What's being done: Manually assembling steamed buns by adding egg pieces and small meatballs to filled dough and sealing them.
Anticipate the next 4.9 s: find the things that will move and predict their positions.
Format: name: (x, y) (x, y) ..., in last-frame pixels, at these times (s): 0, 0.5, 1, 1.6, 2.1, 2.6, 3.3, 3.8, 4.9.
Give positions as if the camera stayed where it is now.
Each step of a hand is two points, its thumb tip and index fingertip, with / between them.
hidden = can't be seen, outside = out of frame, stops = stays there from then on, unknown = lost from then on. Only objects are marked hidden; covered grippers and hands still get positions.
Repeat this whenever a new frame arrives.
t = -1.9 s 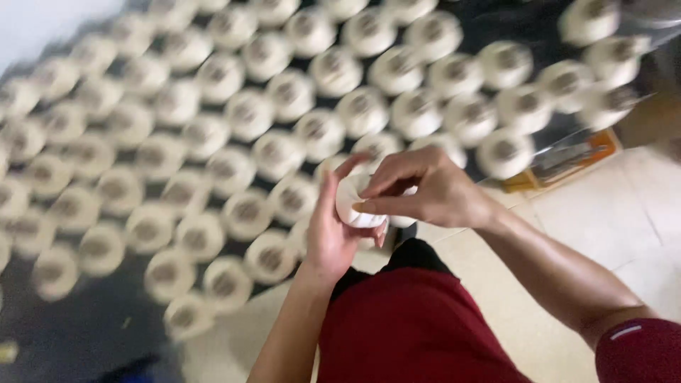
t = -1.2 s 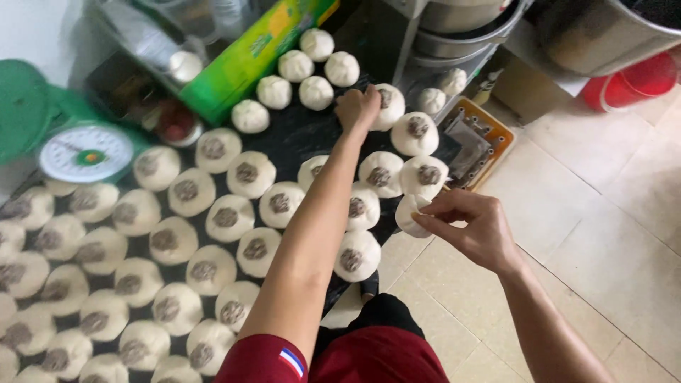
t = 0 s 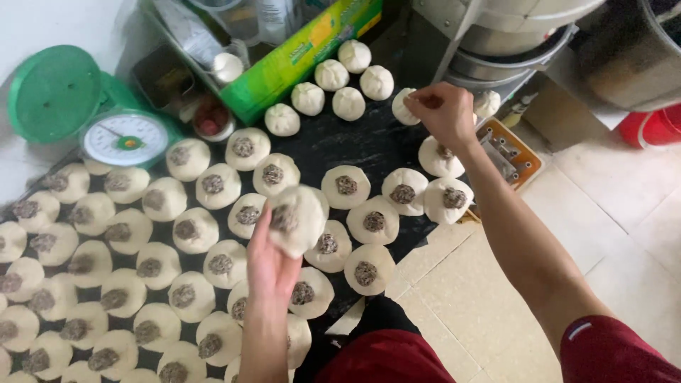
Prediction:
pleated white bun: (408, 106) (410, 87) stops
dough bun with meat filling: (296, 220) (173, 335) outside outside outside outside outside outside outside
left hand: (266, 211)/(285, 196) (173, 321)/(187, 301) outside outside outside outside outside outside outside
right hand: (408, 102)/(415, 96) (403, 90)/(402, 79) (121, 298)/(119, 286) outside outside outside outside outside outside

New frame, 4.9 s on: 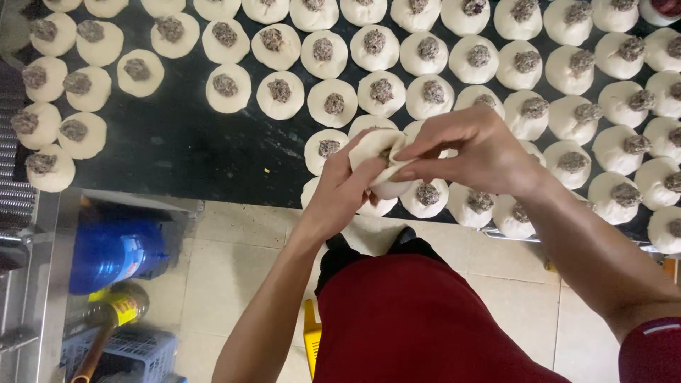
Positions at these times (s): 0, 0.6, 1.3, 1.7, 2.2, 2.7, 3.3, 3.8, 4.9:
dough bun with meat filling: (382, 163) (388, 172) (393, 172) (480, 180) outside outside outside outside hidden
dough bun with meat filling: hidden hidden hidden hidden hidden outside outside outside (344, 226)
left hand: (379, 159)/(395, 138) (382, 160)/(401, 137) (353, 139)/(400, 144) (499, 155)/(501, 148) (635, 165)/(612, 172) outside/(677, 184) outside outside (313, 226)/(328, 201)
right hand: (406, 169)/(403, 161) (409, 171)/(406, 162) (416, 210)/(414, 144) (500, 196)/(506, 179) outside outside outside outside (396, 128)/(380, 116)

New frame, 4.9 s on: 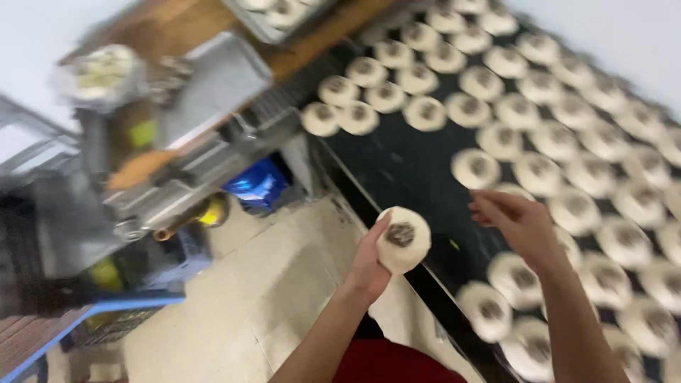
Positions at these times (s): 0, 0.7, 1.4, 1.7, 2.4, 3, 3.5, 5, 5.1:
dough bun with meat filling: (402, 238) (168, 217) (53, 188) (65, 175) (184, 193) (338, 233) (367, 206) (395, 202) (396, 213)
plastic-lined bowl of quail eggs: (103, 77) (103, 77) (97, 67) (92, 59) (288, 94) (419, 216) (409, 176) stops
left hand: (387, 218)/(406, 215) (127, 208)/(155, 194) (1, 179)/(35, 166) (17, 162)/(50, 153) (157, 160)/(193, 166) (340, 198)/(360, 214) (367, 176)/(386, 188) (400, 195)/(417, 192) (402, 208)/(420, 206)
right hand: (488, 202)/(480, 191) (159, 93)/(162, 99) (129, 69)/(137, 71) (131, 64)/(134, 71) (351, 150)/(343, 158) (432, 270)/(427, 269) (423, 218)/(435, 210) (403, 232)/(422, 226) (400, 243)/(417, 233)

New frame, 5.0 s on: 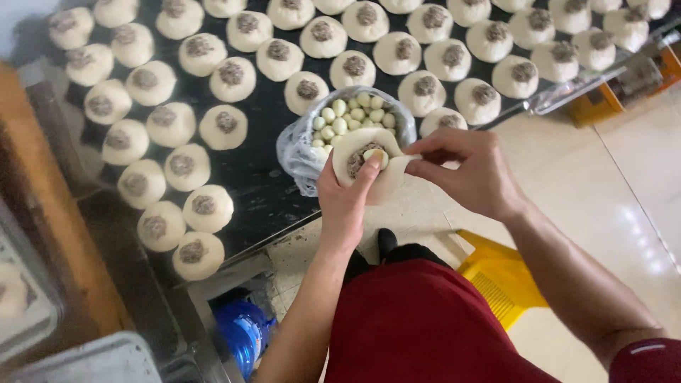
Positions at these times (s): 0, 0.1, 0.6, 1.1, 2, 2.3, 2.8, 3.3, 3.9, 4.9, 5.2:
dough bun with meat filling: (368, 165) (383, 167) (479, 167) (582, 133) (587, 114) (592, 98) (596, 64) outside outside outside outside
peeled quail egg: (375, 157) (390, 159) hidden hidden hidden hidden hidden hidden hidden hidden hidden
left hand: (372, 158)/(364, 139) (388, 160)/(382, 141) (484, 160)/(491, 151) (590, 125)/(591, 125) (582, 105)/(604, 105) (579, 83)/(584, 70) (561, 24)/(609, 27) outside outside outside outside
right hand: (412, 167)/(413, 146) (427, 173)/(422, 153) (517, 172)/(513, 154) (614, 152)/(616, 139) (615, 115)/(609, 102) (621, 97)/(616, 85) (617, 76)/(616, 64) outside outside outside outside

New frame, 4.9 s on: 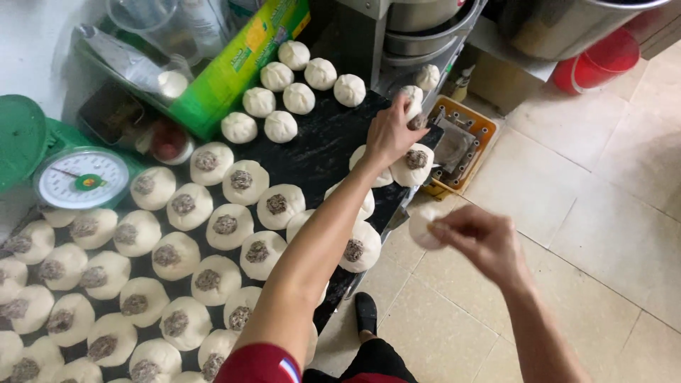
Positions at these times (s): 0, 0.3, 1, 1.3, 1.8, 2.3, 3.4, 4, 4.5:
dough bun with meat filling: (428, 227) (393, 119) (361, 105) hidden hidden hidden hidden hidden hidden
dough bun with meat filling: (413, 113) (291, 159) outside outside outside outside outside outside outside
left hand: (425, 134)/(406, 99) (269, 161)/(286, 140) outside/(178, 374) outside outside outside outside outside outside
right hand: (442, 233)/(442, 229) (395, 118)/(403, 115) (351, 97)/(349, 87) (161, 287)/(159, 274) outside outside outside outside outside

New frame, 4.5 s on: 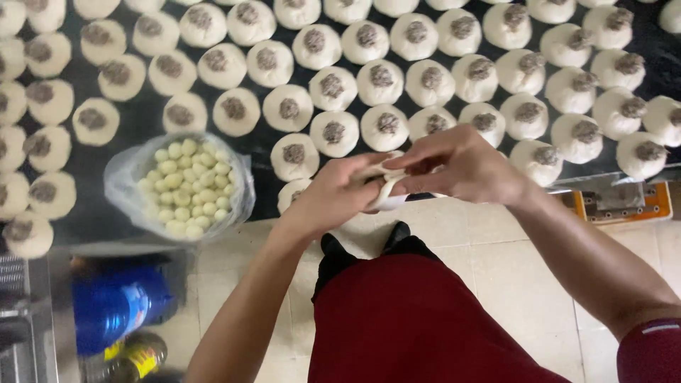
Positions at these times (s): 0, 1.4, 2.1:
dough bun with meat filling: (385, 183) (385, 179) (563, 176)
left hand: (389, 190)/(405, 175) (376, 167)/(416, 152) (578, 182)/(569, 177)
right hand: (399, 188)/(393, 174) (401, 190)/(400, 175) (578, 206)/(581, 190)

